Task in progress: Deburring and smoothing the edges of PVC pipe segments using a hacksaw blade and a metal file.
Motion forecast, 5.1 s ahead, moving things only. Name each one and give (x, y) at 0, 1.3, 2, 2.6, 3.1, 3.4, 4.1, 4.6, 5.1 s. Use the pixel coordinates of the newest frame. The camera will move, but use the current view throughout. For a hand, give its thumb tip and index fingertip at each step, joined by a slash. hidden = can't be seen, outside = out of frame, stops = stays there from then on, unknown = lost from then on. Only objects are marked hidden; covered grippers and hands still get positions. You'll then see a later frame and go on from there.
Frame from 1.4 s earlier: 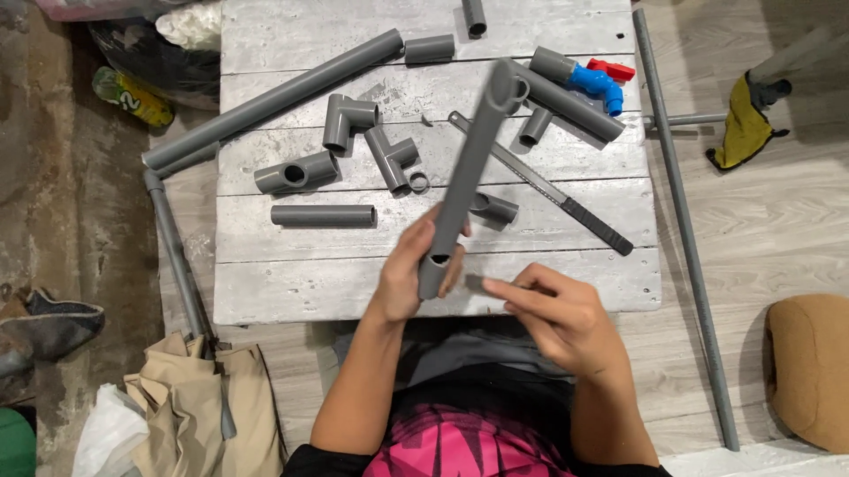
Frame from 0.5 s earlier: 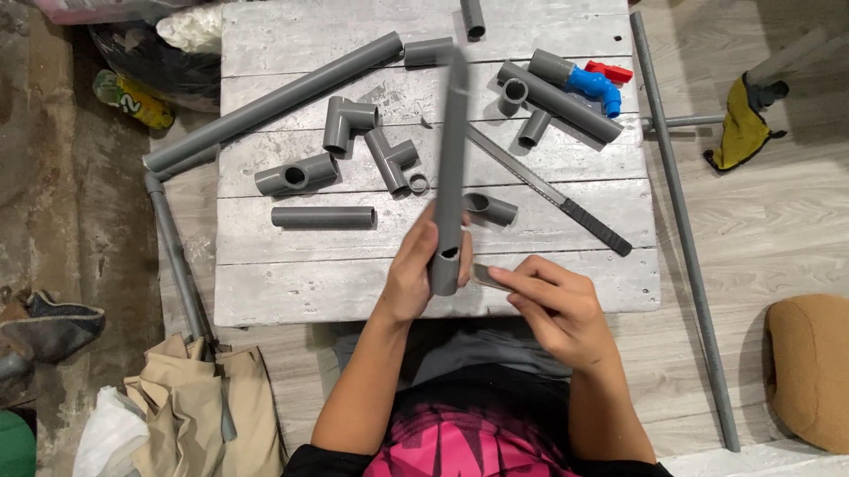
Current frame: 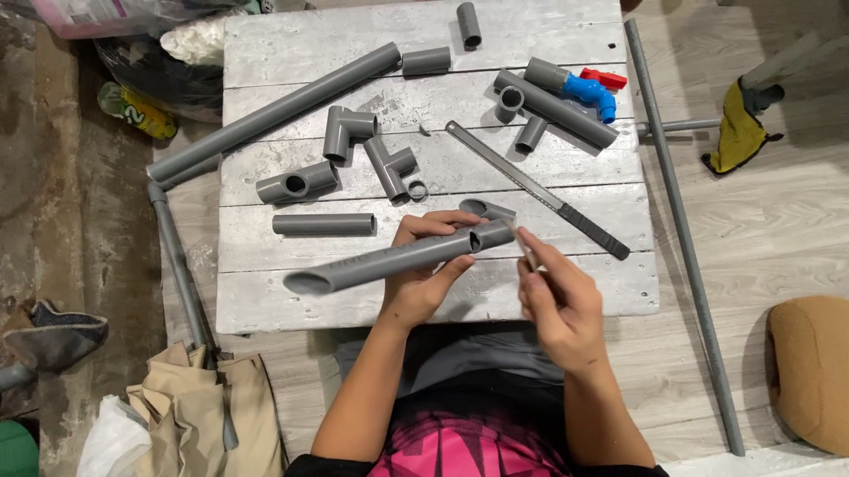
gray PVC pipe with slanted end and notch: (398, 260) (418, 255) stops
metal file: (529, 256) (493, 234) (470, 245) (469, 252) (467, 246) (465, 243) (455, 226) (459, 233) (464, 243)
left hand: (477, 254)/(448, 236) (392, 268)/(390, 253) (446, 249)/(435, 231) stops
right hand: (533, 273)/(519, 234) (478, 242)/(478, 207) (477, 271)/(467, 234) (474, 281)/(468, 239) (476, 281)/(466, 241) (477, 276)/(466, 237) (469, 258)/(457, 220) (472, 266)/(460, 227) (476, 280)/(464, 231)

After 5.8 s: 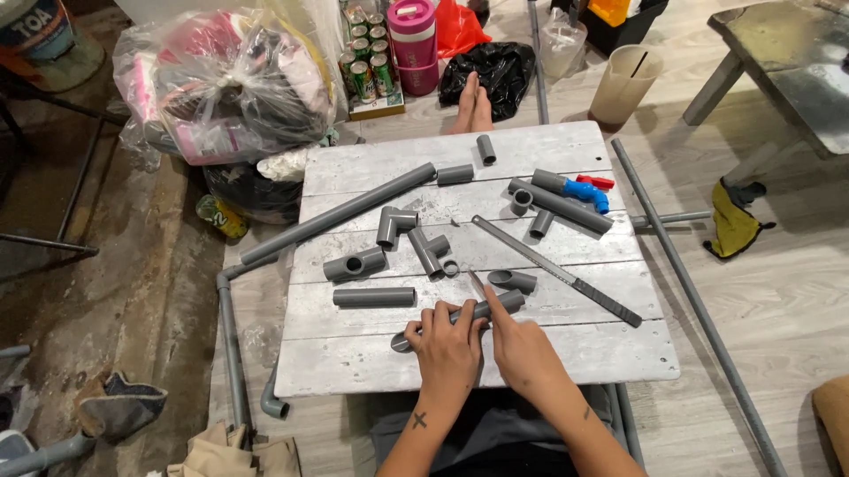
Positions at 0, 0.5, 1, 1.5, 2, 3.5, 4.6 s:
right hand: (498, 328)/(488, 287) (498, 328)/(485, 288) (506, 336)/(492, 298) (513, 337)/(499, 299) (501, 334)/(493, 300) (494, 319)/(487, 294) (512, 340)/(496, 307)

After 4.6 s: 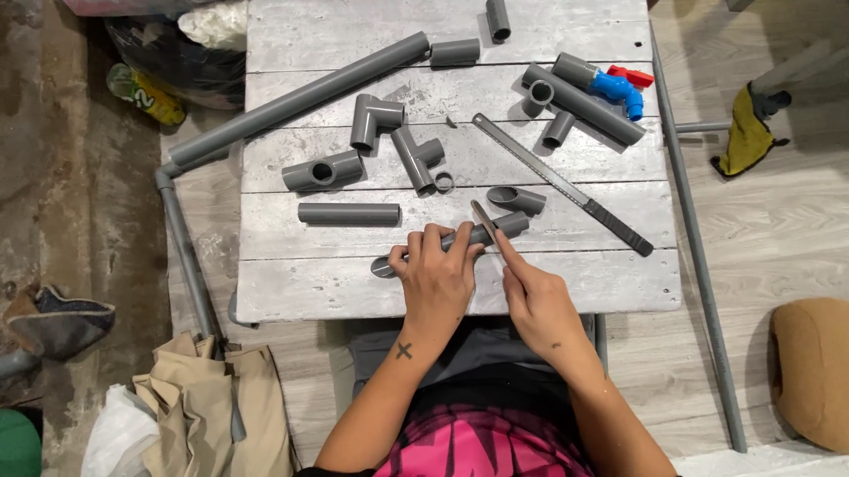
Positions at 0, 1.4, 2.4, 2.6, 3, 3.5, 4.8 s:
metal file: (492, 232) (482, 221) (497, 241) (485, 221) (482, 217) (482, 214) (488, 222)
right hand: (513, 274)/(497, 234) (504, 258)/(488, 218) (512, 284)/(497, 239) (502, 256)/(486, 212) (503, 258)/(486, 214) (502, 255)/(486, 210) (510, 268)/(495, 216)

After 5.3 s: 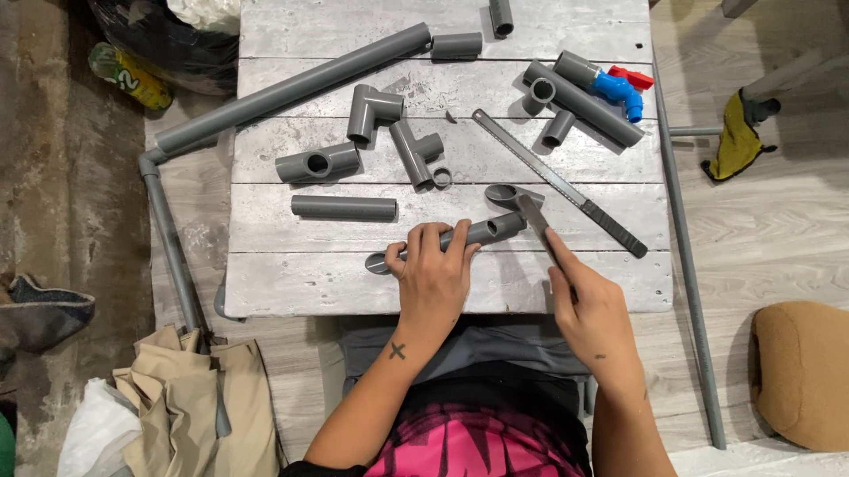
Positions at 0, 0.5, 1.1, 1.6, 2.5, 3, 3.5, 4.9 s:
metal file: (543, 233) (508, 239) (507, 241) (500, 229) (496, 221) (495, 221) (503, 238) (497, 221)
right hand: (558, 273)/(548, 232) (524, 286)/(503, 241) (532, 298)/(507, 241) (521, 279)/(499, 227) (519, 271)/(495, 223) (518, 271)/(494, 221) (529, 288)/(501, 236) (519, 271)/(494, 221)

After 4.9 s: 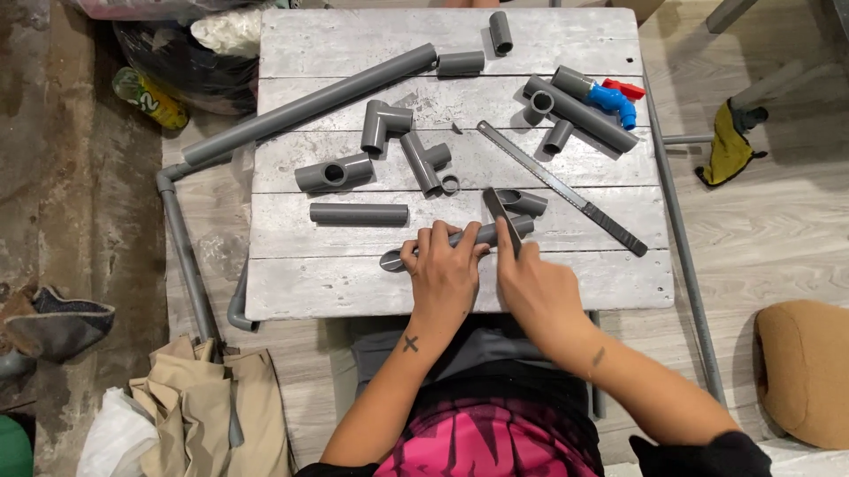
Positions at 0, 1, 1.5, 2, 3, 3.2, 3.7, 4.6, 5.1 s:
metal file: (504, 223) (594, 210) (529, 229) (540, 241) (546, 250) (544, 246) (545, 241) (505, 240) (498, 238)
left hand: (486, 244)/(476, 230) (488, 261)/(488, 239) (489, 262)/(493, 242) (502, 267)/(501, 243) (517, 251)/(512, 247) (509, 249)/(509, 241) (496, 248)/(492, 228) (495, 251)/(493, 234) (493, 250)/(489, 235)
right hand: (526, 269)/(501, 223) (583, 240)/(574, 249) (514, 257)/(533, 246) (528, 252)/(538, 262) (528, 254)/(556, 277) (525, 251)/(552, 273) (557, 272)/(556, 238) (518, 284)/(510, 242) (509, 280)/(502, 241)

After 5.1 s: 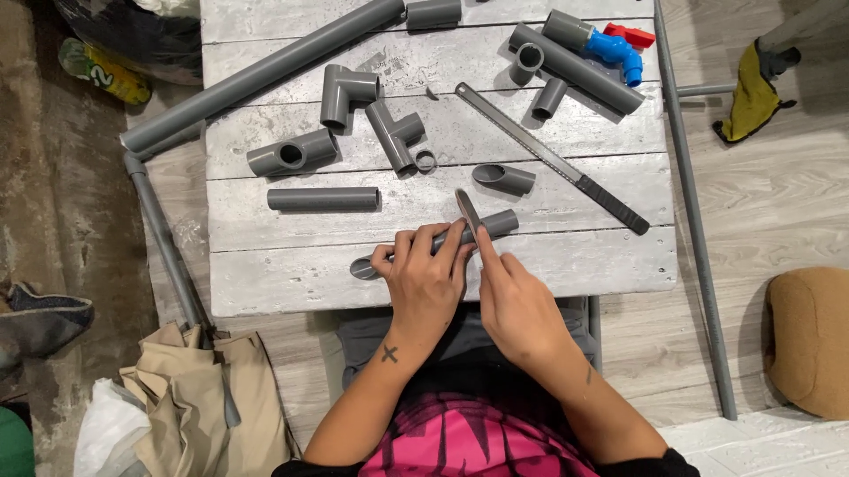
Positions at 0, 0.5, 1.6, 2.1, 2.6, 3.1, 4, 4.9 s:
metal file: (475, 225) (465, 211) (470, 227) (466, 221) (456, 204) (458, 205) (466, 221) (462, 213)
right hand: (487, 272)/(479, 228) (487, 255)/(472, 215) (490, 271)/(474, 224) (485, 262)/(469, 217) (478, 252)/(467, 207) (483, 256)/(467, 210) (486, 267)/(472, 222) (486, 263)/(471, 217)

